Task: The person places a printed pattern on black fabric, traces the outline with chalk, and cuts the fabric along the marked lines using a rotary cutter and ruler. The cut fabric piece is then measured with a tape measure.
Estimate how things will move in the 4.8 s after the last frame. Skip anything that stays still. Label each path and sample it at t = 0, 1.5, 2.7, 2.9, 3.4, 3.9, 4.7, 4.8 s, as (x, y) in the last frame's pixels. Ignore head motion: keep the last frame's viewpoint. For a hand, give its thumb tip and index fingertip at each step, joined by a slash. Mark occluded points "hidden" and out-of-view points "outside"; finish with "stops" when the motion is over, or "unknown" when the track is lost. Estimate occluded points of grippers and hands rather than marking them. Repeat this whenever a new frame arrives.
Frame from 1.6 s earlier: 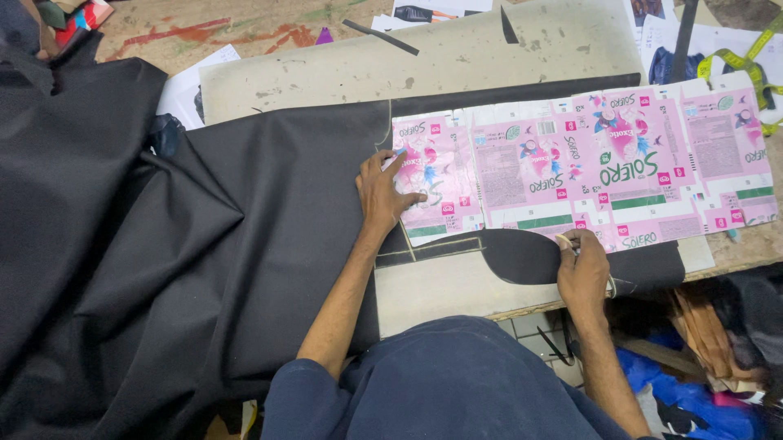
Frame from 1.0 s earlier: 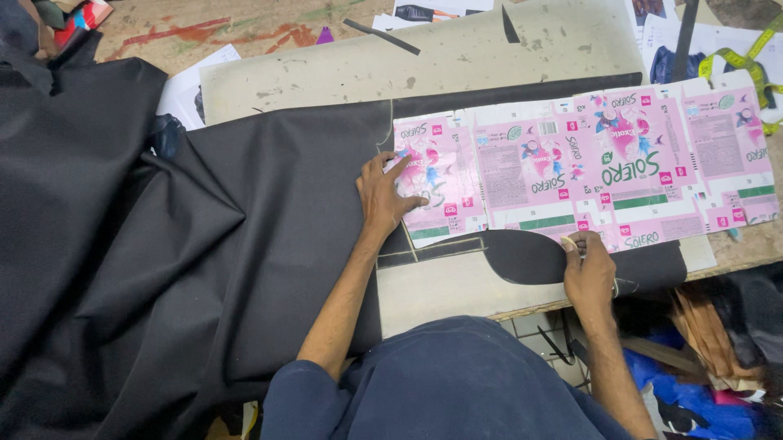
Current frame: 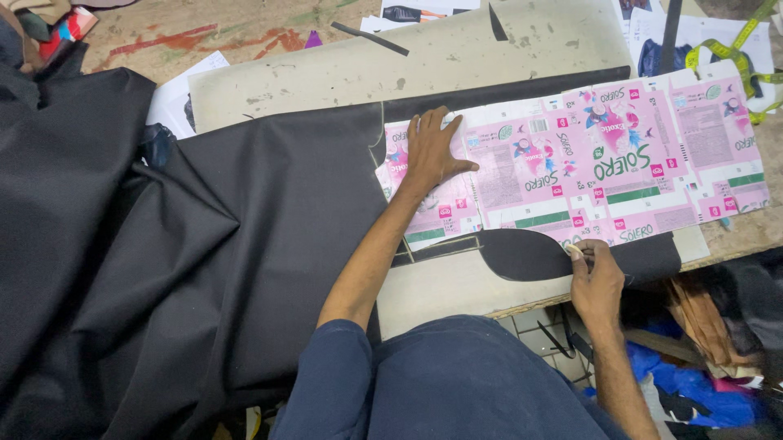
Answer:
pink printed cardboard pattern: (573, 163) (581, 170) (574, 167) (579, 169) (586, 171) (593, 167) stops
pale tailor's chalk: (571, 249) (575, 249) (591, 264) (680, 243) (772, 214) outside (600, 263) (625, 260)
left hand: (477, 174)/(458, 118) (484, 194)/(483, 142) (567, 161)/(546, 104) (572, 160)/(546, 101) (575, 160)/(551, 104) stops
right hand: (574, 251)/(580, 245) (575, 261)/(572, 248) (586, 270)/(577, 261) (658, 252)/(665, 241) (746, 213)/(750, 211) (768, 222)/(775, 219) (589, 268)/(580, 262) (608, 266)/(597, 259)

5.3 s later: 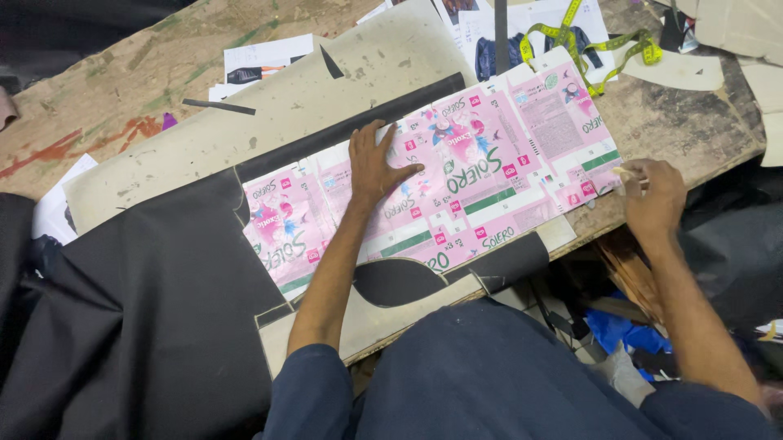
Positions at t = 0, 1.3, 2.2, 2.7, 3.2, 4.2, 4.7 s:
pink printed cardboard pattern: (437, 175) (447, 180) (447, 182) (448, 184) (443, 184) (432, 186) (418, 185)
pale tailor's chalk: (620, 172) (630, 155) stops
left hand: (423, 171)/(393, 126) (284, 288)/(272, 284) (279, 288)/(273, 286) (279, 288)/(273, 286) (277, 289)/(272, 287) (280, 288)/(257, 274) (341, 262)/(273, 261)
right hand: (631, 182)/(630, 174) (496, 265)/(490, 251) (496, 260)/(493, 248) (498, 263)/(491, 252) (497, 261)/(487, 250) (482, 238)/(470, 222) (394, 180)/(408, 131)

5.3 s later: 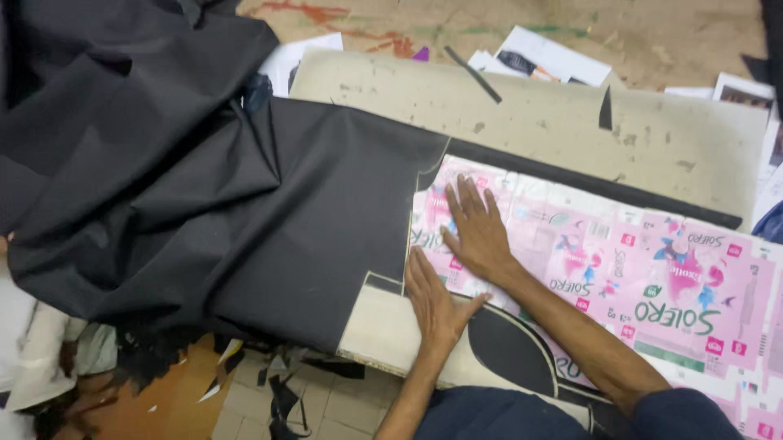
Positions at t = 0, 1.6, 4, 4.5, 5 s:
pink printed cardboard pattern: (606, 279) outside outside stops
metal ruler: outside outside outside outside (703, 309)
right hand: (438, 225)/(447, 178) outside (759, 244)/outside (756, 363)/(778, 337) (680, 379)/(693, 353)

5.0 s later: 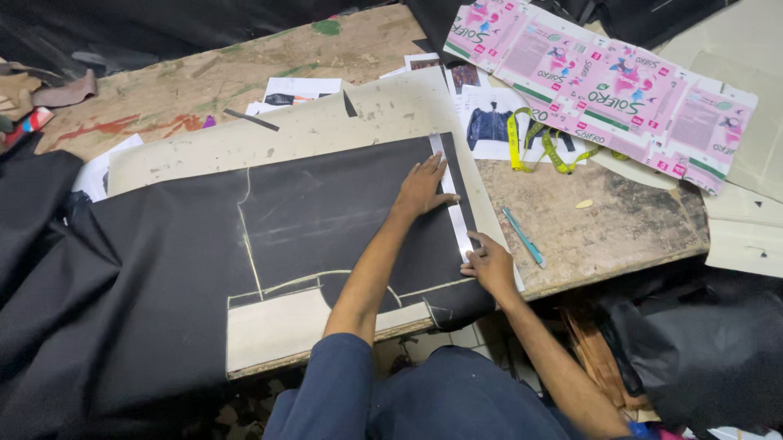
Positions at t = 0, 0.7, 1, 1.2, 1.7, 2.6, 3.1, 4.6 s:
metal ruler: (451, 199) (455, 189) (454, 187) (454, 186) (456, 185) (457, 183) (456, 189) (460, 195)
teal cutter knife: (524, 237) (524, 237) (524, 237) (524, 237) (524, 237) (524, 237) (516, 209) (488, 266)
left hand: (455, 200)/(442, 160) (457, 206)/(442, 142) (458, 205)/(443, 141) (458, 205)/(442, 140) (459, 204)/(445, 140) (462, 202)/(448, 138) (456, 204)/(445, 140) (457, 208)/(441, 137)
right hand: (468, 252)/(468, 231) (474, 253)/(481, 243) (474, 251)/(480, 242) (475, 250)/(481, 241) (478, 250)/(484, 241) (481, 247)/(485, 239) (519, 219)/(525, 213) (479, 255)/(480, 238)

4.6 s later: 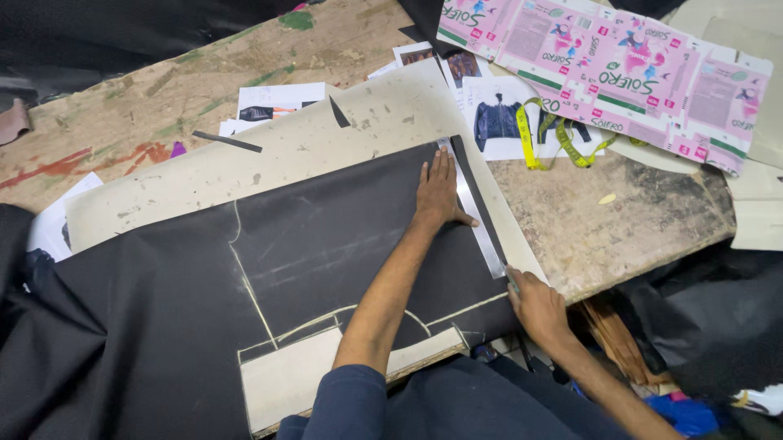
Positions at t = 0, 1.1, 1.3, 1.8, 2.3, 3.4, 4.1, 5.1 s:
metal ruler: (471, 210) (464, 202) (463, 205) (476, 216) (476, 216) (484, 204) (440, 203) (337, 270)
teal cutter knife: (513, 285) (530, 311) (537, 303) (524, 235) (573, 264) (520, 258) (505, 239) (401, 260)
left hand: (475, 230)/(448, 155) (498, 283)/(500, 252) (498, 296)/(499, 255) (501, 269)/(489, 244) (475, 280)/(464, 262) (479, 345)/(413, 326) (417, 361)/(389, 340) (246, 312)/(246, 297)
right hand: (509, 282)/(507, 262) (536, 325)/(526, 304) (563, 314)/(531, 298) (538, 250)/(518, 243) (585, 270)/(570, 257) (515, 273)/(522, 241) (512, 243)/(504, 238) (395, 260)/(397, 247)

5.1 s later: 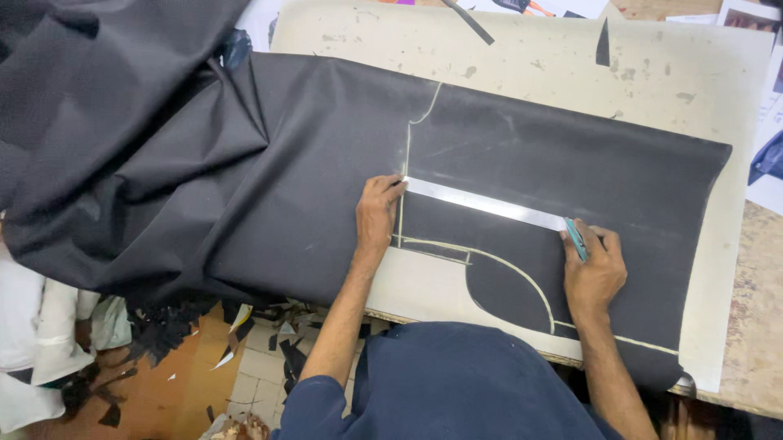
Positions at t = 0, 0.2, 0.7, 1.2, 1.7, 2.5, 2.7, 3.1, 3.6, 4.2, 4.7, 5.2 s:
metal ruler: (486, 204) (485, 203) (480, 197) (481, 198) (482, 200) (466, 194) (472, 196) (469, 194) stops
teal cutter knife: (575, 240) (576, 240) (575, 229) (576, 229) (579, 226) (572, 223) (582, 216) (577, 181) (447, 179) (409, 171) (418, 174) (597, 217)
left hand: (397, 196)/(405, 182) (401, 188)/(407, 179) (399, 186)/(409, 178) (441, 196)/(414, 189) (473, 197)/(421, 193) (501, 207)/(418, 190) (503, 208)/(421, 192) (505, 212)/(416, 190) (503, 211)/(413, 188) (500, 208)/(410, 185) (498, 210)/(411, 185) (503, 208)/(418, 186)
right hand: (566, 236)/(579, 224) (570, 235)/(578, 221) (571, 229)/(578, 213) (570, 227)/(578, 214) (569, 224)/(576, 214) (563, 232)/(568, 218) (582, 228)/(581, 214) (589, 192)/(574, 172) (450, 189)/(432, 173) (417, 182)/(401, 168) (426, 183)/(409, 171) (605, 225)/(572, 213)

